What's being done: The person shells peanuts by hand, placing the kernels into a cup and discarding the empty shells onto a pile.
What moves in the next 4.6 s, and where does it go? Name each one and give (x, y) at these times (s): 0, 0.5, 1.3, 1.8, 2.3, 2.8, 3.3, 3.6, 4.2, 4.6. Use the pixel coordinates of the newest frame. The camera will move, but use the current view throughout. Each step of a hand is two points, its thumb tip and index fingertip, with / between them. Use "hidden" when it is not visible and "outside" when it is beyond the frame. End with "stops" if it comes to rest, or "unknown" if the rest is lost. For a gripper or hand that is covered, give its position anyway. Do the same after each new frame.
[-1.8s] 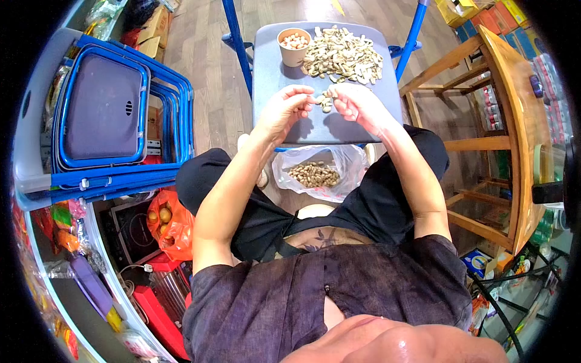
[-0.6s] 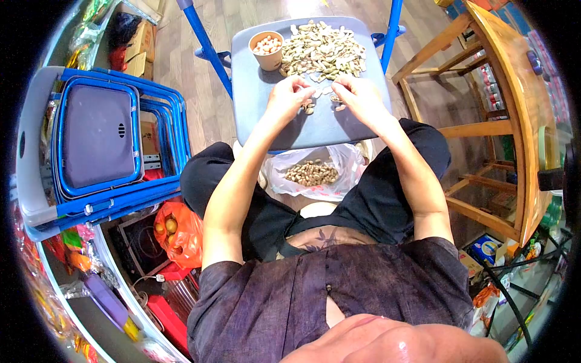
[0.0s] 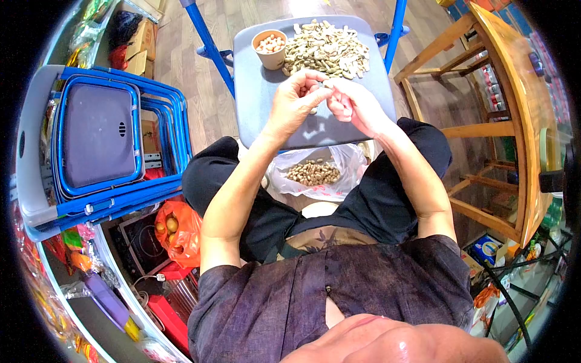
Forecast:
left hand: (328, 89)/(327, 84) (323, 93)/(323, 86) (323, 94)/(329, 88) (326, 97)/(327, 91) (326, 98)/(326, 93) (325, 93)/(323, 94) (325, 82)/(325, 83) (324, 91)/(325, 91) (317, 84)/(323, 87) (314, 80)/(323, 83)
right hand: (337, 80)/(332, 98) (326, 87)/(326, 100) (330, 85)/(327, 107) (334, 86)/(336, 106) (329, 90)/(332, 109) (329, 86)/(328, 105) (331, 76)/(328, 92) (331, 84)/(327, 101) (329, 93)/(328, 101) (335, 77)/(332, 87)

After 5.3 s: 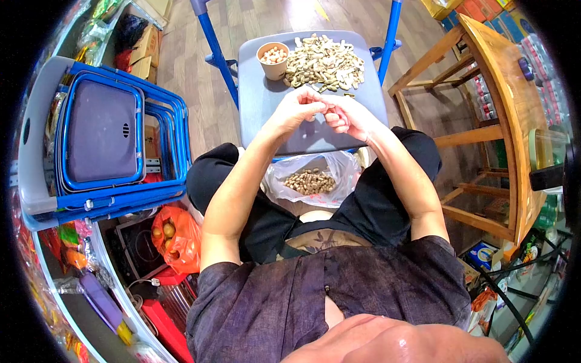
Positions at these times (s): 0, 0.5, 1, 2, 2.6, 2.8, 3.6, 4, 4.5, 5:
peanut pod: (325, 105) (311, 108) (316, 90) hidden hidden hidden hidden hidden hidden hidden
peanut pod: hidden hidden hidden (306, 111) (319, 85) (315, 87) (317, 70) (316, 82) hidden hidden
left hand: (324, 106)/(324, 102) (311, 103)/(314, 101) (269, 94)/(272, 90) (280, 112)/(278, 105) (327, 158)/(361, 153) (318, 106)/(349, 92) (314, 74)/(315, 71) (293, 64)/(293, 63) (310, 73)/(310, 69) (316, 77)/(320, 77)
right hand: (323, 96)/(328, 111) (314, 97)/(313, 112) (310, 102)/(317, 90) (308, 111)/(311, 109) (321, 79)/(318, 86) (322, 78)/(317, 85) (324, 66)/(317, 78) (319, 87)/(320, 85) (324, 66)/(313, 81) (325, 68)/(322, 87)

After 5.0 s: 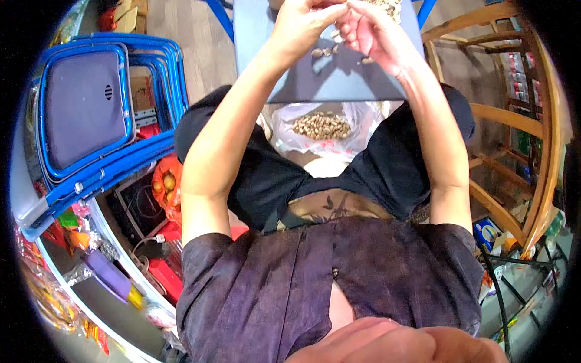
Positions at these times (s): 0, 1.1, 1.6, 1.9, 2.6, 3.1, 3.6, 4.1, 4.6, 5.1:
peanut pod: (345, 4) (334, 17) (345, 5) (344, 6) (347, 13) (351, 18) (343, 16) (348, 25) (350, 21) (352, 22)
left hand: (343, 6)/(348, 7) (334, 24)/(338, 15) (338, 15)/(337, 9) (343, 12)/(341, 7) (346, 19)/(345, 14) (348, 21)/(347, 20) (330, 8)/(336, 9) (343, 16)/(344, 9) (336, 9)/(343, 3) (340, 21)/(340, 11)
right hand: outside/(351, 21) (342, 17)/(345, 35) (357, 0)/(341, 21) (352, 5)/(343, 20) (354, 8)/(345, 29) (353, 18)/(345, 34) (358, 8)/(343, 28) (359, 12)/(354, 35) (363, 12)/(356, 34) (366, 10)/(355, 31)

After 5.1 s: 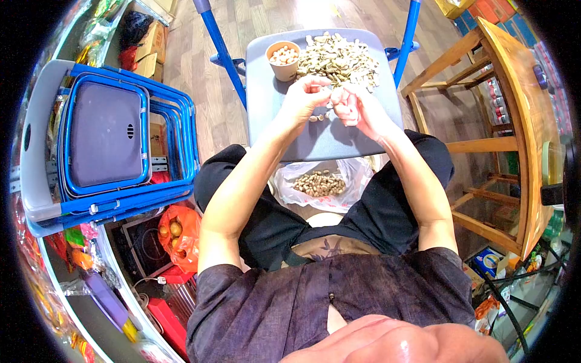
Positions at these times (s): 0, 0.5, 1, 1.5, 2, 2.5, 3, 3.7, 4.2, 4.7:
peanut pod: (337, 94) (336, 95) (339, 103) (334, 108) (337, 95) hidden hidden hidden hidden hidden
peanut pod: hidden hidden hidden hidden (312, 119) (309, 119) (331, 90) (340, 84) (336, 90) (339, 93)
left hand: (329, 93)/(329, 84) (325, 88)/(328, 81) (336, 100)/(337, 95) (332, 102)/(334, 102) (282, 51)/(283, 48) (283, 49)/(284, 44) (318, 87)/(323, 84) (333, 88)/(336, 81) (331, 94)/(335, 90) (333, 99)/(337, 90)
right hand: (347, 83)/(339, 102) (345, 82)/(338, 99) (339, 89)/(339, 110) (335, 92)/(334, 112) (332, 101)/(336, 101) (313, 120)/(322, 118) (337, 91)/(331, 99) (349, 81)/(342, 94) (335, 97)/(334, 103) (342, 98)/(343, 108)

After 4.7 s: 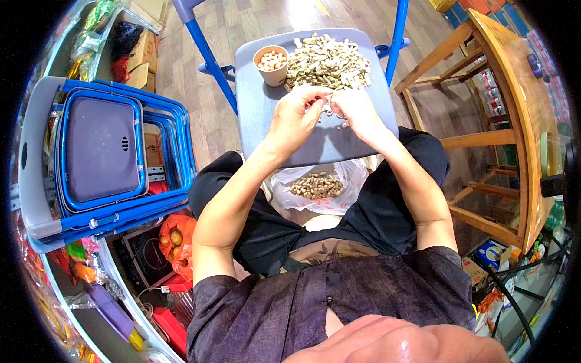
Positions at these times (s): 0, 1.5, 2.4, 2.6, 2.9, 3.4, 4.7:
peanut pod: (329, 96) (329, 100) (349, 80) hidden hidden hidden hidden
left hand: (323, 103)/(327, 94) (323, 93)/(330, 93) (305, 82)/(306, 77) (287, 83)/(300, 83) (278, 107)/(287, 103) (279, 132)/(287, 128) (267, 182)/(253, 179)
right hand: (332, 101)/(333, 111) (337, 92)/(333, 109) (349, 82)/(345, 79) (368, 94)/(365, 85) (354, 129)/(353, 123) (343, 121)/(342, 130) (330, 205)/(331, 199)

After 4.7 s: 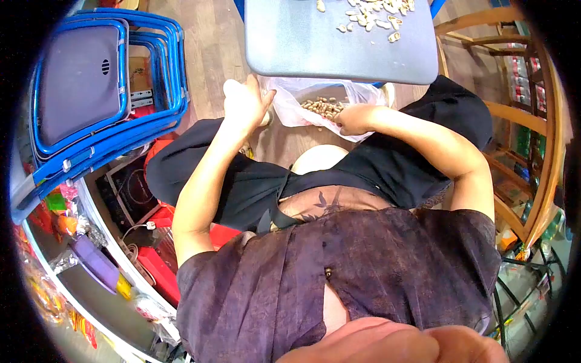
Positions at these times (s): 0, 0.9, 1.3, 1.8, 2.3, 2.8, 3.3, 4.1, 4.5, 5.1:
clear plastic bag of peanuts: (322, 108) (338, 114) (368, 143) (358, 144) (325, 122) (324, 116) stops
handful of unshelled peanuts: hidden hidden hidden hidden (322, 93) (390, 39) (411, 4) (354, 26) (349, 23) (349, 23)
left hand: (272, 95)/(255, 90) (338, 156)/(339, 125) (346, 233)/(352, 157) (324, 203)/(332, 158) (279, 152)/(278, 128) (311, 78)/(318, 71) (379, 3)/(389, 7) outside (312, 12)/(321, 3) outside
right hand: (345, 132)/(345, 126) (313, 124)/(309, 123) (291, 139)/(278, 128) (308, 141)/(300, 137) (330, 100)/(322, 93) (392, 32)/(386, 36) outside (359, 25)/(358, 22) (403, 1)/outside (390, 16)/(390, 15)

